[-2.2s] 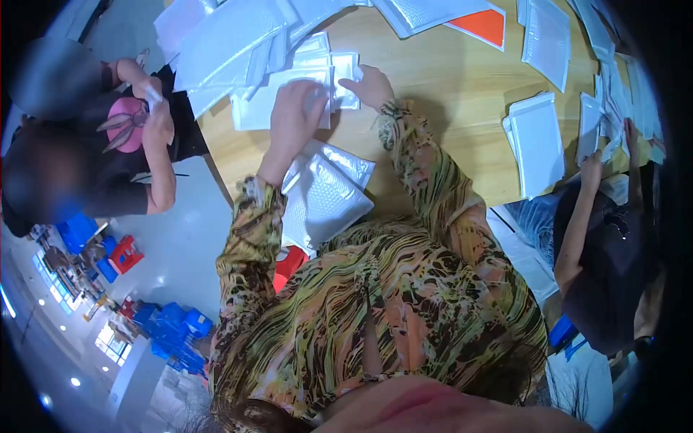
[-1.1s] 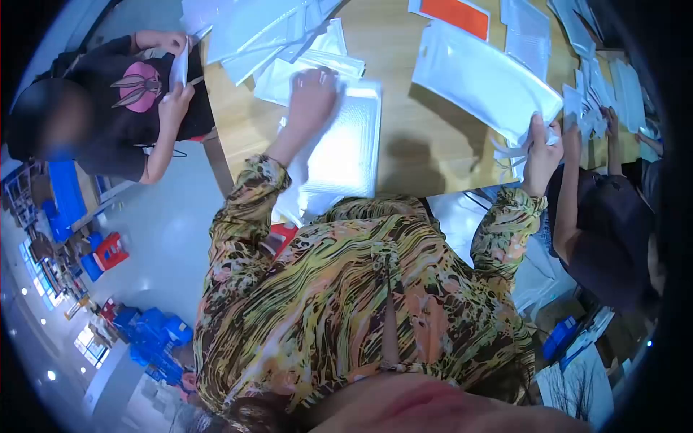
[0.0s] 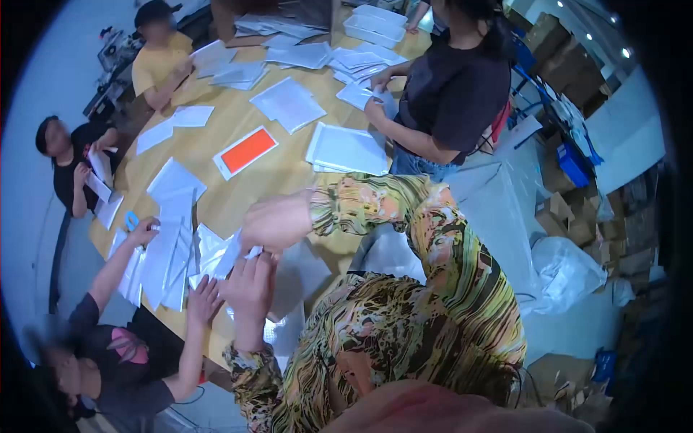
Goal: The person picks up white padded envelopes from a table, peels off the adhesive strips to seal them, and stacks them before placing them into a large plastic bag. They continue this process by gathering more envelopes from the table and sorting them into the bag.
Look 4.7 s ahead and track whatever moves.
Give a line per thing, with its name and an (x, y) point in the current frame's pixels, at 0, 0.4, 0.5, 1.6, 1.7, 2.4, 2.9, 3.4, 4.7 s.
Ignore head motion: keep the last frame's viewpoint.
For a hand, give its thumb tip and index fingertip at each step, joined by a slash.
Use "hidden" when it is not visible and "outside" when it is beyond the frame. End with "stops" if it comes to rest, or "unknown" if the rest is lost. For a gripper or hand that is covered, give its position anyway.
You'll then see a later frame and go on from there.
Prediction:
white padded envelope: (295, 275) (298, 282) (294, 284) (275, 269) (269, 271) (284, 303) (263, 311) (268, 285) hidden
small stack of white padded envelopes: (281, 333) (281, 333) (281, 333) (281, 333) (281, 333) (281, 333) (281, 333) (281, 313) (444, 240)
peeled white adhesive backing strips: (253, 252) (252, 245) (253, 246) (291, 179) (306, 191) (276, 242) (312, 274) (339, 286) hidden
left hand: (276, 256)/(266, 257) (240, 265)/(224, 259) (235, 265)/(238, 262) (222, 277)/(227, 269) (223, 275)/(228, 267) (251, 302)/(240, 309) (237, 293)/(216, 290) (260, 301)/(253, 307) (437, 228)/(424, 204)
right hand: (264, 253)/(258, 245) (261, 256)/(263, 248) (260, 256)/(261, 248) (286, 115)/(279, 122) (277, 144)/(271, 150) (274, 262)/(278, 252) (269, 269)/(273, 263) (295, 279)/(304, 282) (470, 248)/(459, 246)

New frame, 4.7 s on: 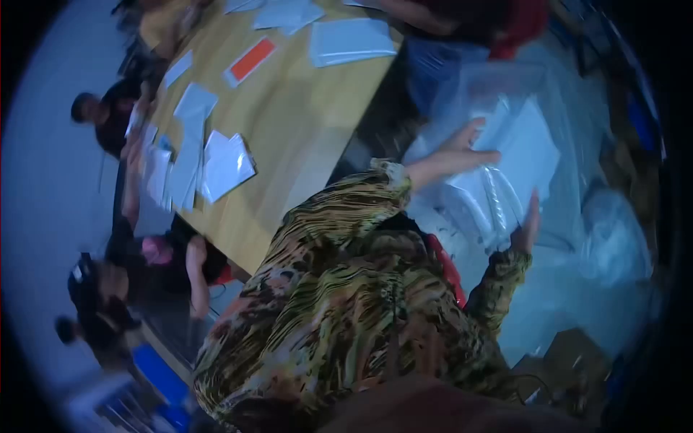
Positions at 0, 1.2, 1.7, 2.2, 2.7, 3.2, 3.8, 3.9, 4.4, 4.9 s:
small stack of white padded envelopes: (504, 173) hidden hidden (502, 66) (502, 66) (502, 66) (502, 66) (502, 66) (502, 66) hidden
left hand: (494, 158)/(481, 125) (280, 219)/(281, 216) (266, 198)/(269, 200) (238, 167)/(237, 171) (267, 142)/(263, 144) (302, 15)/(301, 14) (387, 39)/(382, 36) (361, 37)/(358, 38) (324, 43)/(324, 47) (285, 75)/(281, 81)
right hand: (533, 191)/(521, 183) (320, 123)/(319, 121) (337, 111)/(341, 109) (346, 98)/(344, 99) (360, 84)/(358, 83) (406, 93)/(406, 88) (448, 118)/(452, 118) (443, 95)/(446, 93) (413, 25)/(409, 14) outside

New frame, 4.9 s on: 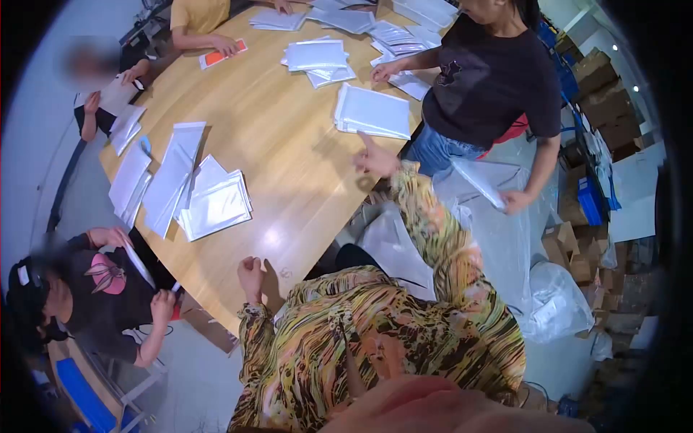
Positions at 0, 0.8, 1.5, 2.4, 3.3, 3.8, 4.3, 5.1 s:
fanned pile of white bubble envelopes: (341, 18) (341, 18) (341, 18) (322, 35) (263, 185) (121, 171) stops
loose stack of white padded envelopes: (318, 60) (318, 60) (318, 60) (318, 60) (318, 60) (310, 88) (318, 79) (304, 79)
left hand: (257, 259)/(252, 258) (267, 156)/(246, 154) (257, 184)/(239, 177) unknown
right hand: (352, 163)/(359, 134) (368, 43)/(383, 45) (384, 46)/(395, 52) (357, 61)/(357, 57) (293, 139)/(292, 139) (334, 74)/(355, 65) (338, 88)/(339, 85) (327, 92)/(327, 93)

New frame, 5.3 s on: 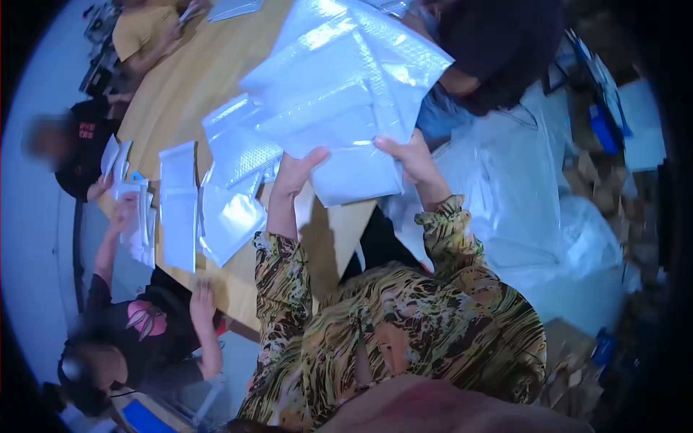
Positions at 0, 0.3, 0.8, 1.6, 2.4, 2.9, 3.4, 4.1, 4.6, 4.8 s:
fanned pile of white bubble envelopes: (240, 141) (240, 141) (240, 141) (240, 141) (240, 141) (240, 141) (240, 141) (240, 141) (143, 195) (156, 203)
loose stack of white padded envelopes: (344, 97) (343, 128) (321, 164) (323, 107) (323, 109) (323, 109) (323, 109) hidden hidden hidden
left hand: (326, 150)/(317, 130) (315, 157)/(321, 147) (291, 187)/(301, 175) (283, 121)/(306, 112) (294, 139)/(305, 139) (241, 226)/(244, 224) (225, 226)/(230, 229) (229, 225)/(233, 223) (187, 232)/(195, 226) (201, 239)/(208, 229)
right hand: (378, 141)/(377, 126) (371, 165)/(370, 147) (344, 211)/(346, 181) (351, 154)/(363, 117) (350, 188)/(346, 180) (345, 188)/(342, 182) (305, 193)/(303, 188) (212, 155)/(205, 143) (156, 167)/(149, 148) (177, 184)/(167, 177)

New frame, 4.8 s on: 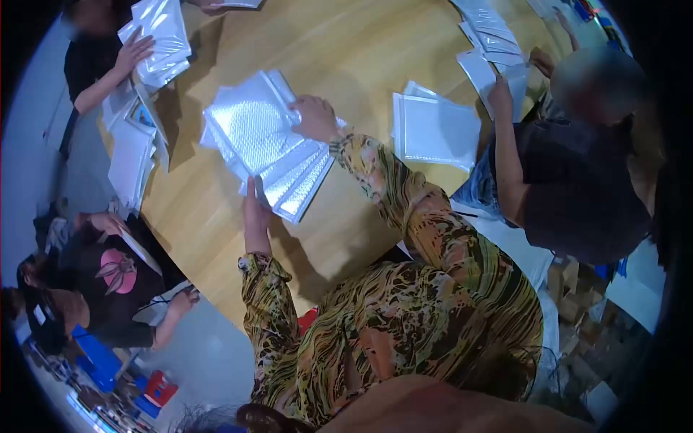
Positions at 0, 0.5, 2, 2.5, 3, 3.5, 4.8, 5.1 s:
fanned pile of white bubble envelopes: (271, 141) (291, 203) (354, 160) (354, 160) (354, 160) (354, 160) (312, 198) (304, 204)
bunch of glossy white bubble envelopes: hidden hidden (302, 198) (298, 201) (358, 186) (440, 186) hidden hidden
left hand: (251, 185)/(261, 178) (309, 252)/(310, 252) (271, 218)/(276, 209) (284, 225)/(303, 207) (359, 239)/(348, 210) (416, 205)/(408, 169) (289, 201)/(267, 210) (296, 202)/(270, 207)
right hand: (292, 131)/(292, 111) (322, 177)/(320, 169) (342, 159)/(336, 156) (304, 162)/(295, 145) (408, 213)/(396, 174) (436, 219)/(444, 197) (358, 161)/(358, 154) (335, 172)/(337, 161)

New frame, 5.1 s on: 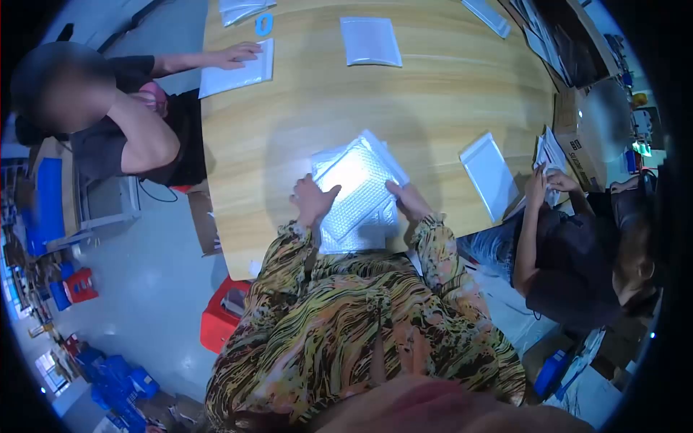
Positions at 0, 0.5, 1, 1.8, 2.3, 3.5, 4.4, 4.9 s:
fanned pile of white bubble envelopes: (357, 193) (361, 223) (361, 223) (361, 223) (361, 223) (331, 240) (334, 218) (334, 218)
white padded envelope: (370, 41) (406, 51) (412, 88) (476, 403) hidden hidden hidden hidden
left hand: (342, 186)/(310, 174) (323, 199)/(300, 187) (319, 198)/(299, 185) (314, 200)/(303, 180) (315, 197)/(304, 180) (309, 243)/(308, 238) (300, 226)/(284, 215) (271, 251)/(261, 241)
right hand: (392, 184)/(393, 176) (402, 89)/(433, 89) (397, 108)/(396, 108) (435, 355)/(432, 346) (452, 335)/(451, 328) (354, 251)/(365, 231) (383, 264)/(381, 264) (380, 239)/(380, 241)

